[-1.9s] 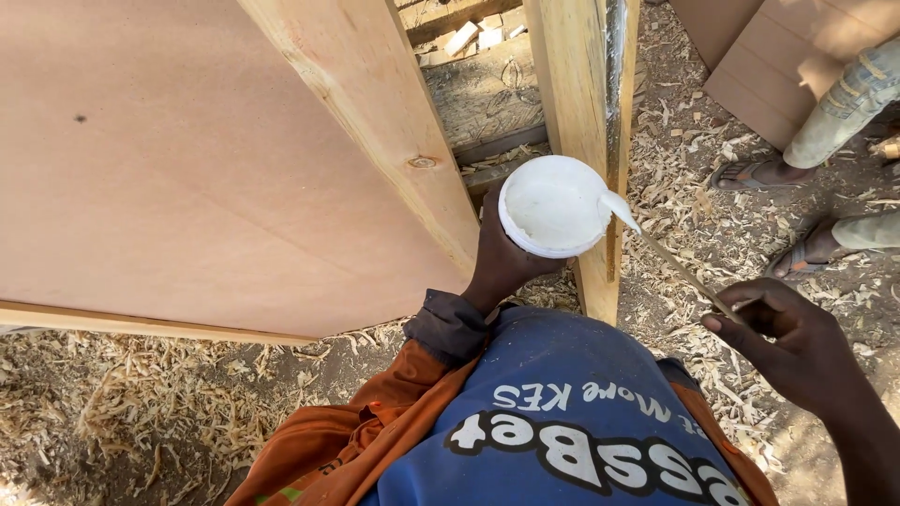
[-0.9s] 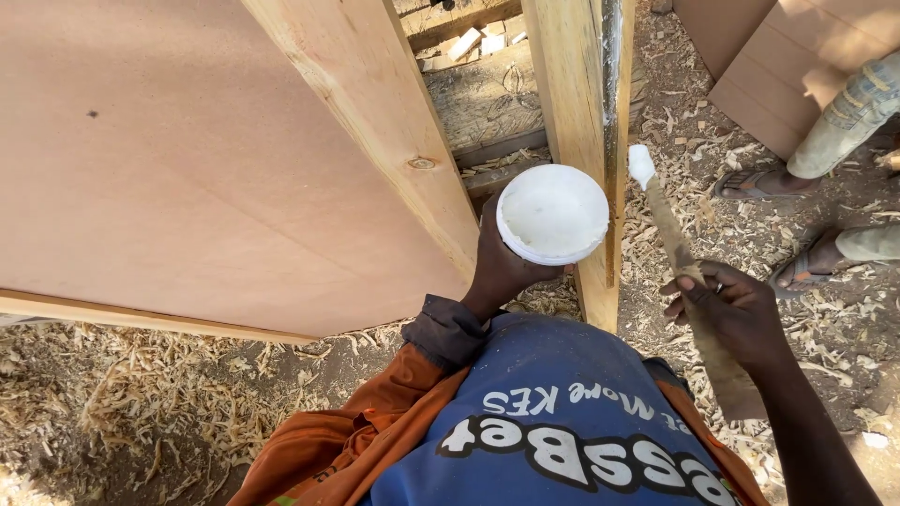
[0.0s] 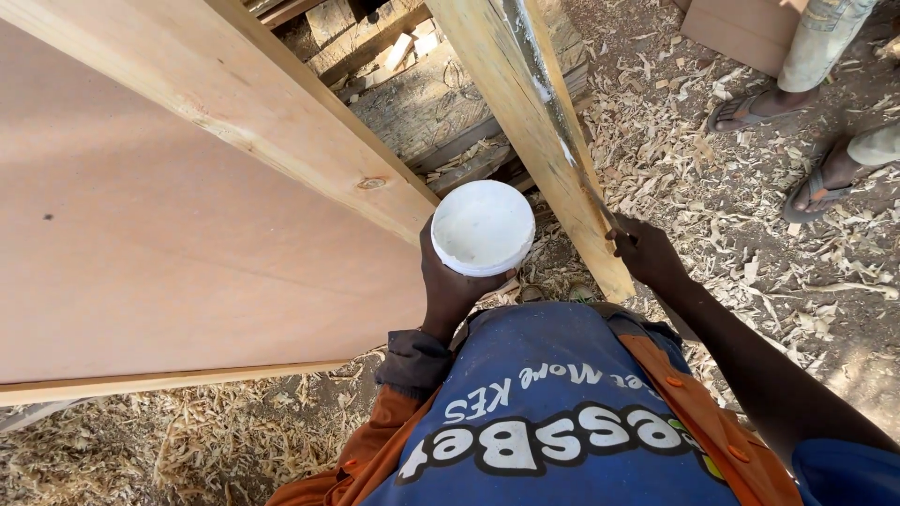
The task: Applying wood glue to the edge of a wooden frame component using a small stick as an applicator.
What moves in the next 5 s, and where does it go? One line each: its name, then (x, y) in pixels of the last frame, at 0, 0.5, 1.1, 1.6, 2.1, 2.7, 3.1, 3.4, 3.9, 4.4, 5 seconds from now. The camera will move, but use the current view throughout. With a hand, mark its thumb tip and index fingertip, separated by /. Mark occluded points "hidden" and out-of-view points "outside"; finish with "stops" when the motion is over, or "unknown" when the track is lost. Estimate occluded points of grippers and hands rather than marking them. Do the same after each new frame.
white plastic glue tub: (482, 228) (491, 228) (479, 230) (479, 232) (480, 224) (485, 219) (480, 220) (498, 228) (484, 240) (459, 230) (582, 252)
flat wooden applicator stick: (623, 236) (615, 217) (635, 224) (635, 252) (618, 242) (616, 187) (644, 218) (623, 253) (604, 291) (656, 318) (708, 277)
left hand: (509, 276)/(450, 216) (509, 281)/(461, 219) (504, 278)/(448, 220) (503, 273)/(442, 214) (503, 274)/(449, 212) (498, 273)/(459, 210) (505, 268)/(440, 201) (518, 272)/(461, 196) (506, 286)/(446, 211) (488, 274)/(418, 214) (627, 302)/(538, 242)
right hand: (617, 230)/(613, 214) (610, 217)/(606, 196) (626, 229)/(622, 213) (635, 254)/(626, 243) (617, 244)/(615, 230) (609, 196)/(606, 183) (641, 227)/(635, 211) (631, 255)/(640, 260) (561, 274)/(567, 283) (654, 318)/(651, 323) (700, 304)/(701, 291)

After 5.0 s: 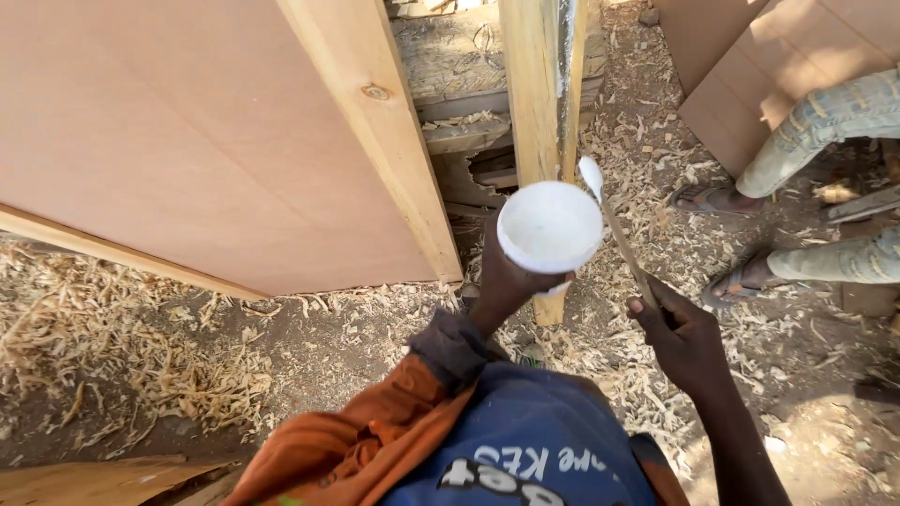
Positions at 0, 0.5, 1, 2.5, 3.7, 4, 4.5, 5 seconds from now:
white plastic glue tub: (550, 228) (486, 287) (484, 283) (518, 286) (559, 280) (547, 267) (518, 252) (541, 258)
flat wooden applicator stick: (644, 285) (599, 243) (595, 241) (584, 277) (664, 314) (667, 325) (669, 339) (633, 321)
left hand: (573, 282)/(514, 208) (515, 329)/(447, 277) (508, 322)/(446, 271) (541, 334)/(485, 270) (565, 324)/(535, 243) (555, 314)/(514, 236) (539, 292)/(481, 230) (558, 298)/(508, 234)
right hand: (630, 305)/(634, 298) (596, 223)/(594, 219) (592, 204)/(588, 209) (586, 248)/(580, 253) (614, 313)/(615, 295) (625, 329)/(654, 302) (667, 360)/(692, 353) (639, 339)/(637, 326)

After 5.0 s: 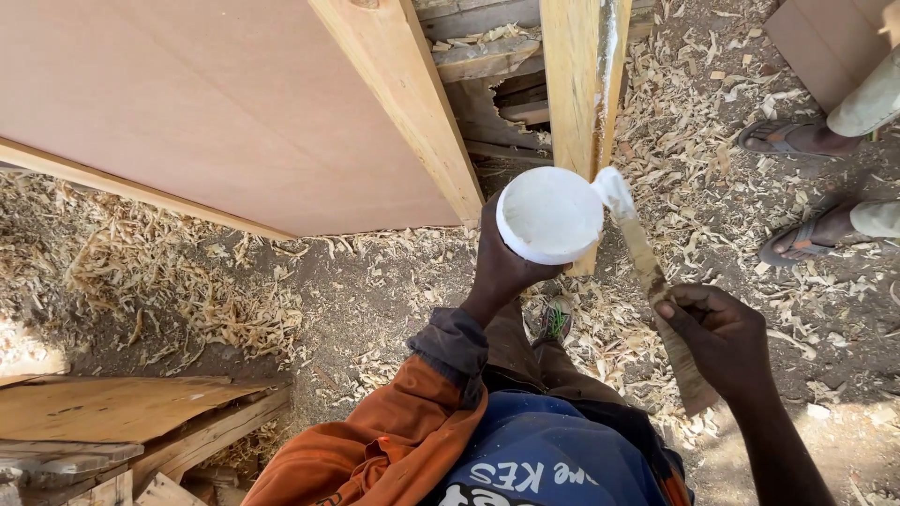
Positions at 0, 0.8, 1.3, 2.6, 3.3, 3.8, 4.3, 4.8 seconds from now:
white plastic glue tub: (550, 215) (552, 263) (550, 275) (541, 266) (557, 277) (538, 242) (526, 231) (533, 225)
flat wooden applicator stick: (658, 291) (639, 264) (611, 249) (611, 259) (610, 250) (605, 269) (593, 257) (603, 267)
left hand: (566, 263)/(513, 185) (564, 315)/(522, 237) (561, 325)/(517, 243) (552, 313)/(507, 239) (570, 326)/(522, 252) (542, 273)/(501, 219) (532, 262)/(496, 216) (537, 254)/(508, 205)
right hand: (663, 313)/(663, 296) (641, 248)/(636, 242) (609, 230)/(608, 228) (610, 237)/(609, 237) (608, 233)/(608, 236) (599, 251)/(599, 256) (591, 247)/(589, 247) (602, 269)/(604, 263)

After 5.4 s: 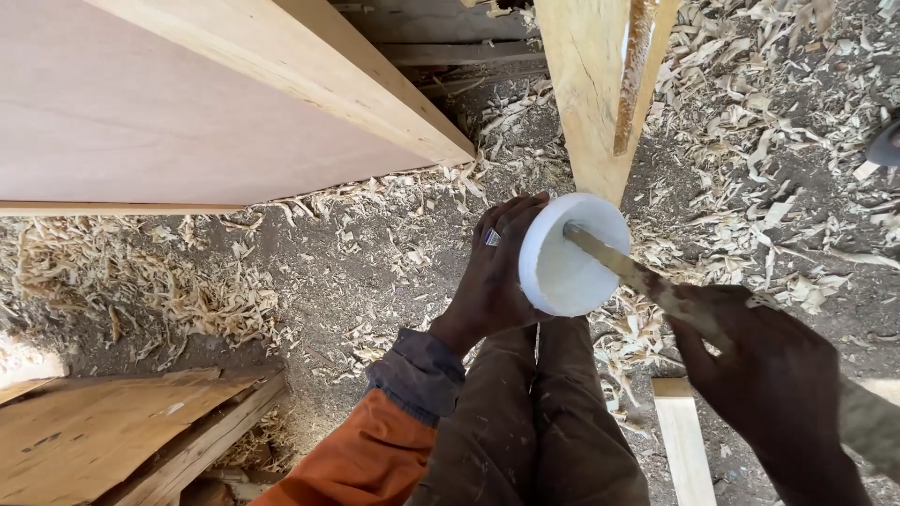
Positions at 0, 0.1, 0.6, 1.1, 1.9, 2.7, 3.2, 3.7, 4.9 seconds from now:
white plastic glue tub: (574, 254) (574, 257) (544, 203) (563, 184) (560, 165) (491, 224) (454, 254) (439, 280) (543, 317)
flat wooden applicator stick: (717, 335) (714, 338) (723, 341) (717, 331) (662, 207) (658, 253) (680, 247) (640, 290) (652, 273)
left hand: (576, 311)/(543, 211) (577, 312)/(544, 212) (561, 268)/(483, 169) (587, 252)/(499, 151) (586, 236)/(487, 143) (518, 284)/(431, 201) (480, 308)/(397, 222) (467, 340)/(393, 246) (569, 376)/(492, 300)
right hand: (683, 309)/(676, 298) (674, 317)/(664, 300) (716, 372)/(733, 335) (716, 366)/(735, 323) (661, 219)/(659, 197) (662, 236)/(649, 231) (680, 224)/(669, 225) (639, 248)/(625, 252) (646, 249)/(642, 255)

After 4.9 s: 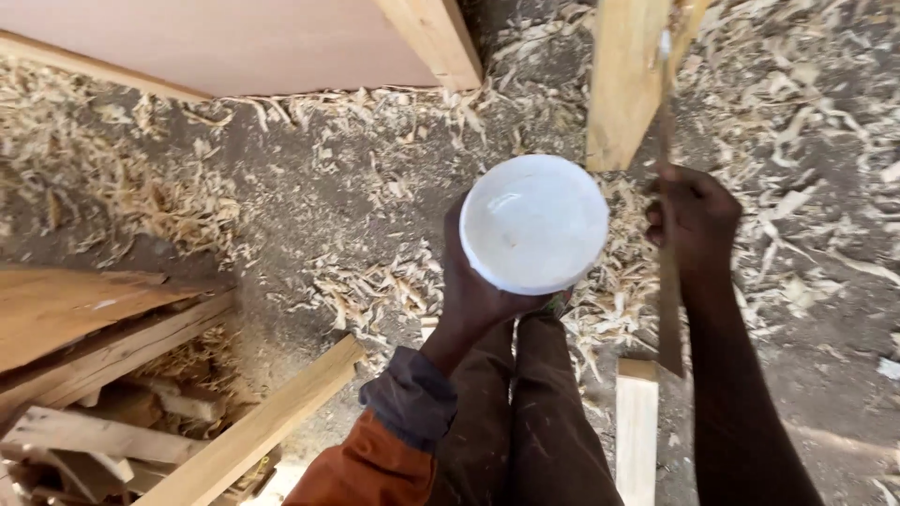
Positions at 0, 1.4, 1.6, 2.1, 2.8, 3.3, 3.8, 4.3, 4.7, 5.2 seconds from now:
white plastic glue tub: (533, 225) (494, 194) (506, 202) (528, 205) (531, 205) (526, 215) (548, 242) (508, 196) (538, 195) (564, 174)
flat wooden applicator stick: (668, 211) (660, 334) (662, 344) (612, 317) (591, 311) (624, 311) (655, 308) (659, 323) (667, 322) (676, 238)
left hand: (550, 302)/(472, 197) (509, 259)/(439, 160) (515, 262)/(451, 164) (533, 271)/(474, 168) (536, 272)/(477, 166) (538, 278)/(487, 174) (548, 298)/(514, 198) (520, 260)/(453, 163) (550, 258)/(483, 154) (574, 245)/(500, 137)
right hand: (669, 178)/(661, 188) (669, 374)/(678, 340) (663, 375)/(676, 339) (629, 339)/(622, 321) (585, 344)/(591, 314) (633, 343)/(634, 305) (625, 316)/(624, 307) (653, 353)/(667, 332) (660, 356)/(678, 322) (668, 229)/(661, 225)

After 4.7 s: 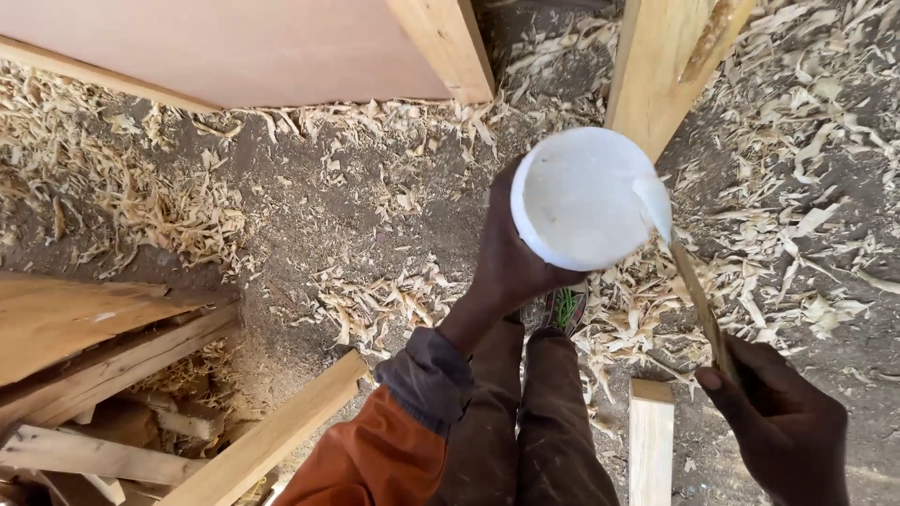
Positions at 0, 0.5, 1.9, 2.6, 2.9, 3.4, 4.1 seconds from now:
white plastic glue tub: (584, 198) (613, 176) (576, 200) (592, 211) (595, 212) (609, 221) (602, 244)
flat wooden applicator stick: (714, 337) (726, 247) (678, 191) (688, 189) (688, 202) (707, 220) (717, 169)
left hand: (595, 266)/(524, 153) (622, 253)/(542, 136) (582, 269)/(521, 163) (596, 282)/(538, 169) (601, 281)/(542, 170) (609, 300)/(550, 180) (603, 328)/(556, 212)
right hand: (707, 374)/(726, 338) (717, 237)/(707, 233) (675, 182)/(662, 192) (686, 184)/(675, 203) (685, 180)/(669, 192) (703, 206)/(700, 198) (722, 169)/(707, 170)

